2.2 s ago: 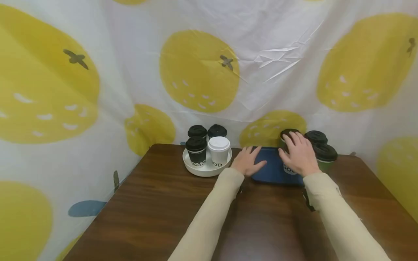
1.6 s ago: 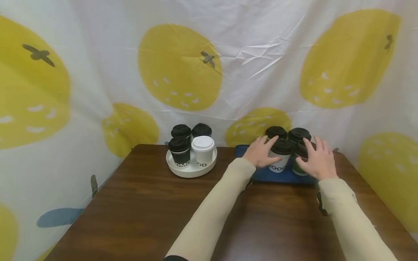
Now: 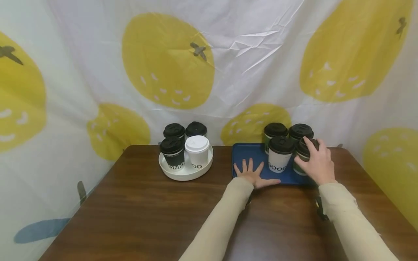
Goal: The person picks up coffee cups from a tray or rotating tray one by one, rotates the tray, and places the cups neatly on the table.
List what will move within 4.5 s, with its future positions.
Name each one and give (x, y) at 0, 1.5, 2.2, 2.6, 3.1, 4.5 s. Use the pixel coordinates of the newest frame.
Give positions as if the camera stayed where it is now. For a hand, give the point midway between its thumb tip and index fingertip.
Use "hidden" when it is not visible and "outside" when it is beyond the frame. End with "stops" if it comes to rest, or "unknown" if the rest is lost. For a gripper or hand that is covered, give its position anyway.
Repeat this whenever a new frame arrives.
green coffee cup with black lid: (304, 157) (338, 170) (362, 183) (368, 184) stops
right hand: (290, 146) (326, 157) (346, 168) (351, 168) stops

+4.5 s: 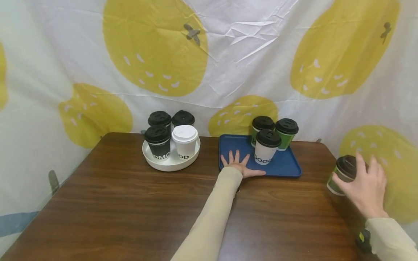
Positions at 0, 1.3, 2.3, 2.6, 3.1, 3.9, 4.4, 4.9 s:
white coffee cup with black lid: (266, 148) (264, 149) (270, 151) (282, 150) (302, 158) (314, 169) stops
right hand: (330, 159) (254, 136) (261, 139) (271, 139) (290, 146) (302, 156) stops

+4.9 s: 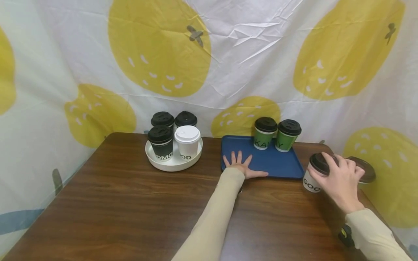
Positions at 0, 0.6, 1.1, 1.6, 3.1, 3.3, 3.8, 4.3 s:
green coffee cup with black lid: (287, 136) (287, 136) (287, 136) (287, 136) (284, 137) (285, 139) (286, 143) (283, 151)
right hand: (306, 160) (306, 159) (304, 158) (271, 146) (272, 127) (272, 128) (272, 132) (271, 138)

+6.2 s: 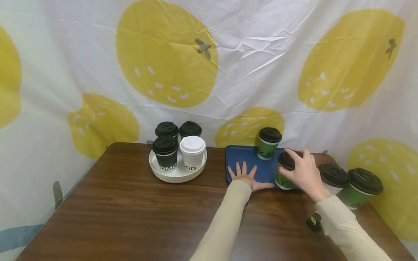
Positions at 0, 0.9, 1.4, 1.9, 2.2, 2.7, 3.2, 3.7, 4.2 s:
green coffee cup with black lid: (287, 170) (294, 178) (296, 185) (298, 191) (300, 193) (309, 202) (335, 214) (362, 220) (375, 221)
right hand: (274, 156) (279, 164) (281, 171) (281, 175) (283, 177) (291, 185) (315, 195) (340, 199) (354, 199)

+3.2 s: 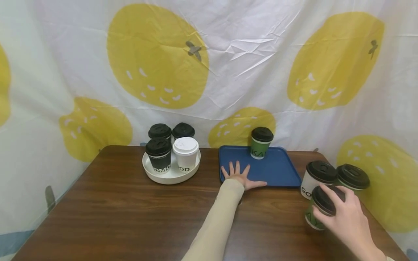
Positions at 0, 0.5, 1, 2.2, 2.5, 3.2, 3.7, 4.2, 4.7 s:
green coffee cup with black lid: (323, 208) (349, 213) (361, 214) (354, 208) stops
right hand: (306, 192) (330, 195) (343, 194) (329, 179) (278, 162) (252, 135) stops

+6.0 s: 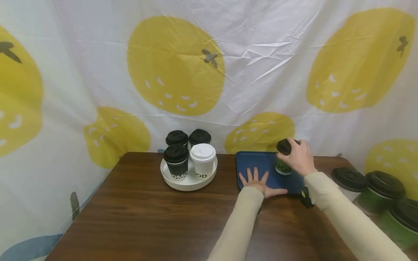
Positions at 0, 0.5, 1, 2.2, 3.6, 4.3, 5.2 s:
green coffee cup with black lid: (285, 157) (287, 159) (290, 161) (295, 169) (302, 175) (305, 179) (309, 185)
right hand: (274, 144) (276, 146) (278, 148) (283, 155) (288, 159) (290, 163) (294, 169)

